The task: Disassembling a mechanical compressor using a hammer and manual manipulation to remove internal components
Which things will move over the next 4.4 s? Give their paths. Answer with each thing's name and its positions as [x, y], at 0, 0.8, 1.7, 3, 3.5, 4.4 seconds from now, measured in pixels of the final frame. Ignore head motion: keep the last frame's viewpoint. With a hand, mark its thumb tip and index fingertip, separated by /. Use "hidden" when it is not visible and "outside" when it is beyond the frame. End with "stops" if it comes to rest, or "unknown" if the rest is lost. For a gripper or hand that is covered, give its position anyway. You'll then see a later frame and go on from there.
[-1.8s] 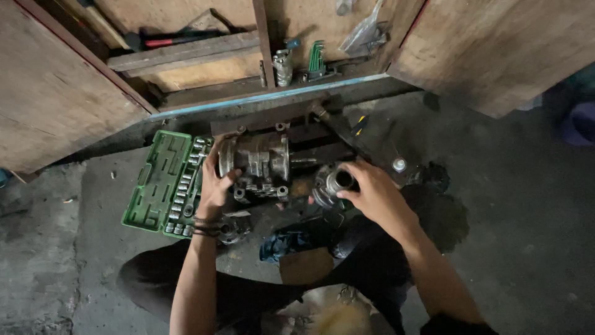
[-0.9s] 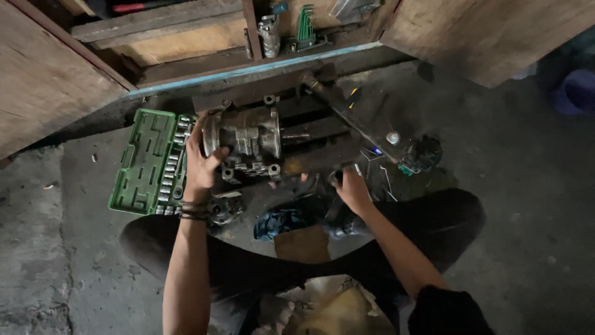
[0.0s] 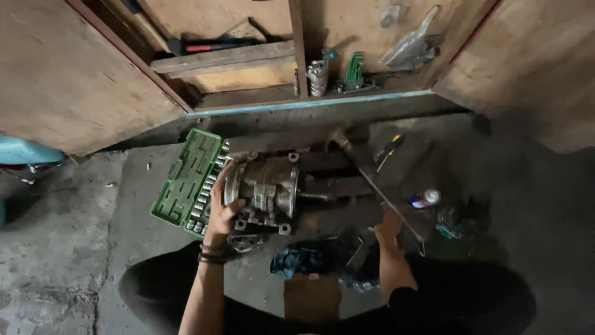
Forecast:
metal compressor body with shaft: [268, 191] [256, 207] [265, 199] [276, 191] [278, 190] [279, 186]
round metal compressor end cover: [233, 184] [223, 198] [231, 194] [243, 186] [245, 185] [246, 182]
left hand: [248, 207]/[241, 163] [245, 217]/[231, 170] [245, 212]/[235, 169] [253, 202]/[250, 165] [251, 201]/[249, 160] [256, 201]/[246, 157]
right hand: [374, 219]/[384, 210] [344, 221]/[355, 209] [350, 250]/[361, 241] [320, 199]/[316, 195] [321, 199]/[316, 196] [319, 197]/[321, 192]

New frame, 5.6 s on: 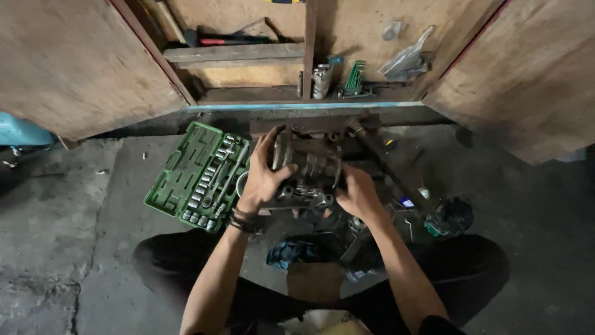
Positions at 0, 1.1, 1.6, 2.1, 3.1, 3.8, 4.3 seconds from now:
metal compressor body with shaft: [311, 167] [316, 160] [312, 160] [317, 155] [310, 161] stops
claw hammer with wooden handle: [381, 162] [387, 156] [350, 191] [396, 163] [332, 196] [337, 193] [338, 195]
left hand: [297, 172]/[284, 127] [306, 183]/[272, 130] [304, 178]/[275, 132] [305, 173]/[278, 136] stops
right hand: [333, 189]/[335, 176] [383, 162]/[396, 161] [358, 190]/[345, 195] [399, 165]/[389, 168] [340, 194]/[326, 204] [342, 195]/[329, 199] [345, 195]/[331, 200]

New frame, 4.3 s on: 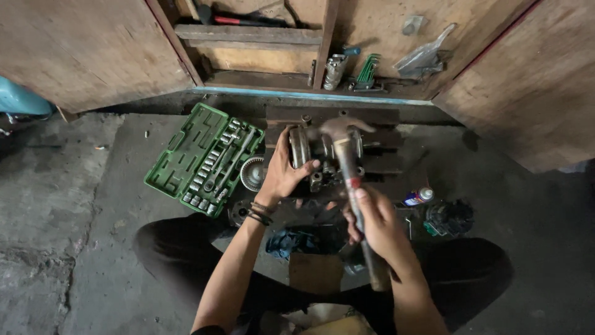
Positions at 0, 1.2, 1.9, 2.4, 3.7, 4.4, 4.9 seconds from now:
metal compressor body with shaft: [325, 152] [333, 150] [332, 149] [331, 151] [348, 154] stops
round metal compressor end cover: [299, 149] [300, 150] [299, 149] [298, 149] [313, 161] stops
claw hammer with wooden handle: [356, 189] [378, 173] [382, 160] [377, 160] [397, 167] [346, 233] [344, 236]
left hand: [322, 163]/[294, 124] [303, 166]/[274, 130] [327, 156]/[297, 149] [322, 159]/[297, 143] [325, 186]/[319, 137] [324, 188]/[315, 129] [324, 187]/[314, 130]
right hand: [361, 189]/[345, 194] [358, 178]/[368, 182] [357, 158]/[369, 160] [351, 161]/[366, 161] [366, 182]/[386, 172] [336, 238]/[338, 231] [334, 243]/[335, 236]

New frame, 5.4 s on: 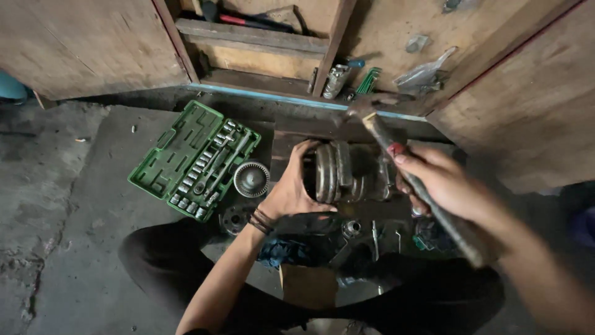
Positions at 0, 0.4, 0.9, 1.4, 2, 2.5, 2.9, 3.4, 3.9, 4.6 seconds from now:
round metal compressor end cover: [324, 173] [321, 172] [320, 172] [320, 173] [320, 172] [317, 172] [317, 173] [313, 173] [292, 170] [293, 170]
claw hammer with wooden handle: [411, 172] [405, 159] [404, 150] [402, 148] [404, 143] [407, 161] [411, 160] [418, 158] [488, 176] [485, 207]
left hand: [333, 210]/[316, 141] [333, 210]/[315, 143] [332, 214]/[316, 143] [331, 210]/[315, 142] [330, 210]/[315, 142] [328, 207]/[316, 143] [327, 208]/[316, 144] [324, 207]/[313, 143] [302, 202]/[287, 142] [273, 175]/[288, 166]
right hand: [400, 160]/[395, 170] [384, 140]/[383, 155] [372, 133]/[386, 145] [370, 131]/[383, 147] [376, 127]/[384, 141] [375, 140]/[390, 154] [380, 138]/[393, 150] [399, 138]/[405, 158] [474, 152]/[473, 178] [484, 202]/[469, 197]

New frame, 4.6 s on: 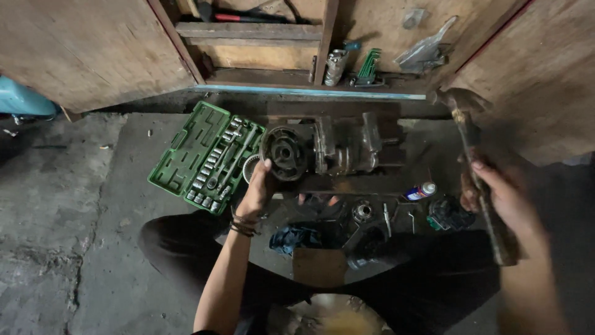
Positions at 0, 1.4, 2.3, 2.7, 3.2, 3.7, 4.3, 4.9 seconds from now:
claw hammer with wooden handle: [479, 172] [433, 193] [455, 165] [389, 203] [354, 225] [347, 243] stops
left hand: [268, 161]/[284, 152] [258, 140]/[261, 154] [254, 147]/[258, 150] [253, 147]/[253, 140] [255, 149]/[256, 143] [256, 152]/[259, 142] [256, 151]/[260, 142] [254, 155]/[254, 144]
right hand: [477, 167]/[463, 164] [393, 186]/[393, 186] [411, 163]/[417, 164] [367, 190]/[372, 196] [342, 224]/[343, 226] [333, 235]/[346, 226] [335, 239]/[335, 242] [341, 239]/[346, 239]

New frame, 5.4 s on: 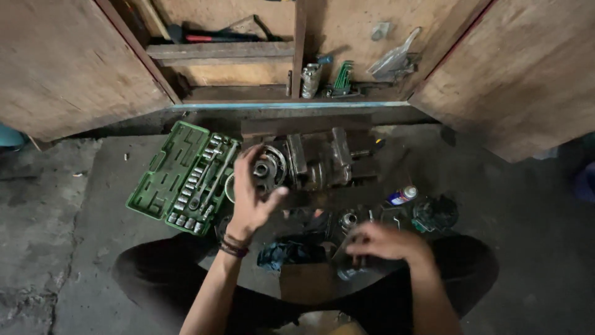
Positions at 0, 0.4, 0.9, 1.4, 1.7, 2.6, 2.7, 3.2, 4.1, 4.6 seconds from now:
metal compressor body with shaft: [320, 160] [322, 154] [323, 156] [330, 149] [335, 145] [324, 152] stops
left hand: [289, 188]/[262, 145] [318, 174]/[286, 121] [312, 179]/[289, 131] [323, 175]/[299, 130] [328, 177]/[300, 137] [308, 171]/[306, 138] [307, 177]/[302, 144] [313, 169]/[293, 152] [294, 161]/[295, 149] [286, 156]/[303, 149]
right hand: [340, 252]/[346, 246] [351, 144]/[350, 160] [358, 146]/[350, 153] [373, 130]/[370, 150] [365, 127]/[365, 135] [332, 137]/[345, 139] [333, 136]/[345, 138] [323, 134]/[337, 137] [348, 126]/[352, 127] [350, 132]/[349, 131]

